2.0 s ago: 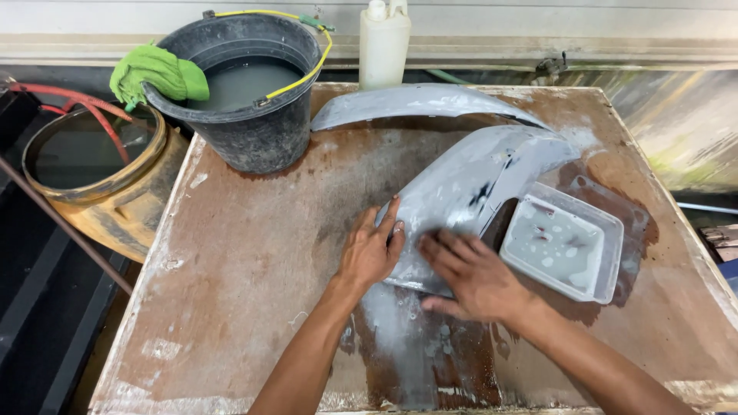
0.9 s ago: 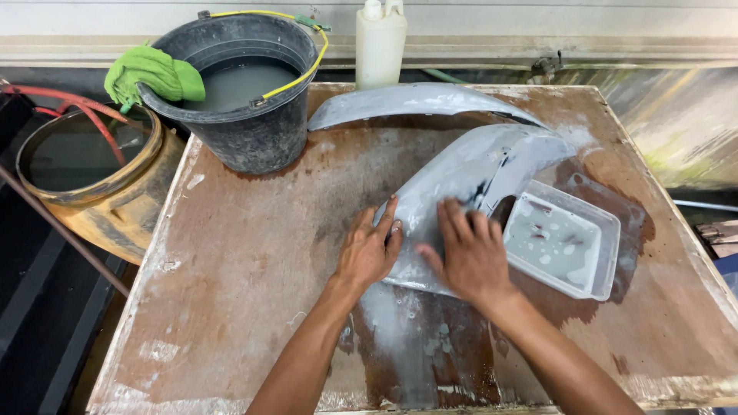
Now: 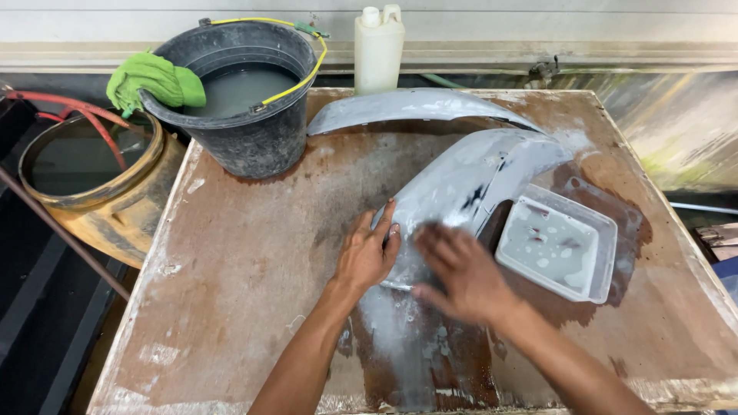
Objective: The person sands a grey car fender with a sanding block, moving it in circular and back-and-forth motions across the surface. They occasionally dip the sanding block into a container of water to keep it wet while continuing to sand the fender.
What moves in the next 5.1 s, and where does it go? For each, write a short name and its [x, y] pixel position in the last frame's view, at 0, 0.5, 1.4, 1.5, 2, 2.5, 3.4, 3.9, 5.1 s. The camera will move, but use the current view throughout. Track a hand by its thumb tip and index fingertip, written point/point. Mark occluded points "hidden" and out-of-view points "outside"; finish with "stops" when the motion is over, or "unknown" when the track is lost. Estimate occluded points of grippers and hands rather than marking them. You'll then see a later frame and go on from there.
small dark sanding pad: [435, 236] [442, 240] [439, 254] [432, 231] [435, 245] [447, 254] [454, 263] [449, 256] [455, 257]
right hand: [410, 290]/[411, 242] [417, 298]/[424, 242] [417, 298]/[429, 249] [407, 272]/[419, 230] [412, 289]/[422, 241] [418, 297]/[430, 253] [427, 307]/[443, 260] [423, 301]/[437, 254] [426, 299]/[442, 255]

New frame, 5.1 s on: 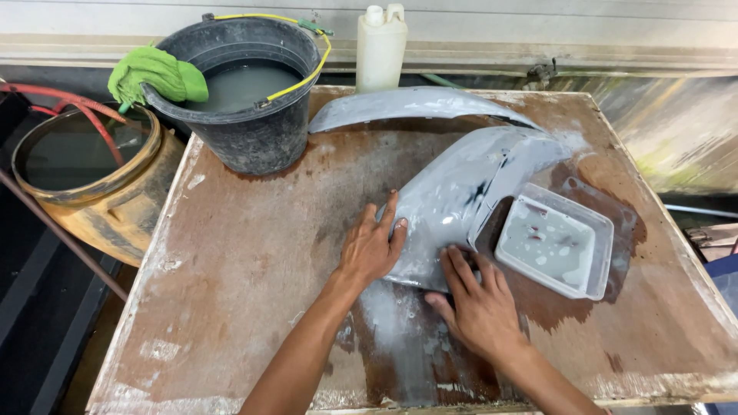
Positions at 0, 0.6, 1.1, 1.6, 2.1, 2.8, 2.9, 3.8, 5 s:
small dark sanding pad: [457, 255] [458, 256] [464, 266] [461, 269] [454, 266] [457, 278] [443, 245] [453, 262] [456, 259]
right hand: [428, 296]/[443, 253] [428, 295]/[448, 252] [433, 303]/[449, 263] [431, 309]/[445, 267] [423, 308]/[439, 261] [424, 317]/[442, 272] [410, 281]/[427, 240] [425, 302]/[439, 261] [425, 299]/[446, 258]

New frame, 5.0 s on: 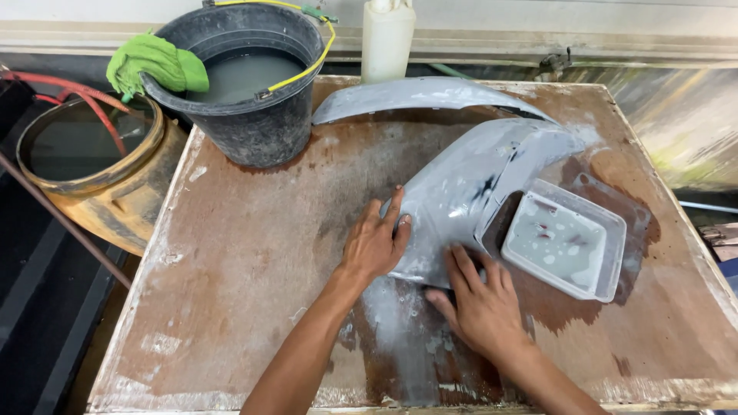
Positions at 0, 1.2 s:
small dark sanding pad: [462, 254] [462, 215]
right hand: [429, 294]/[451, 253] [424, 247]/[442, 208]

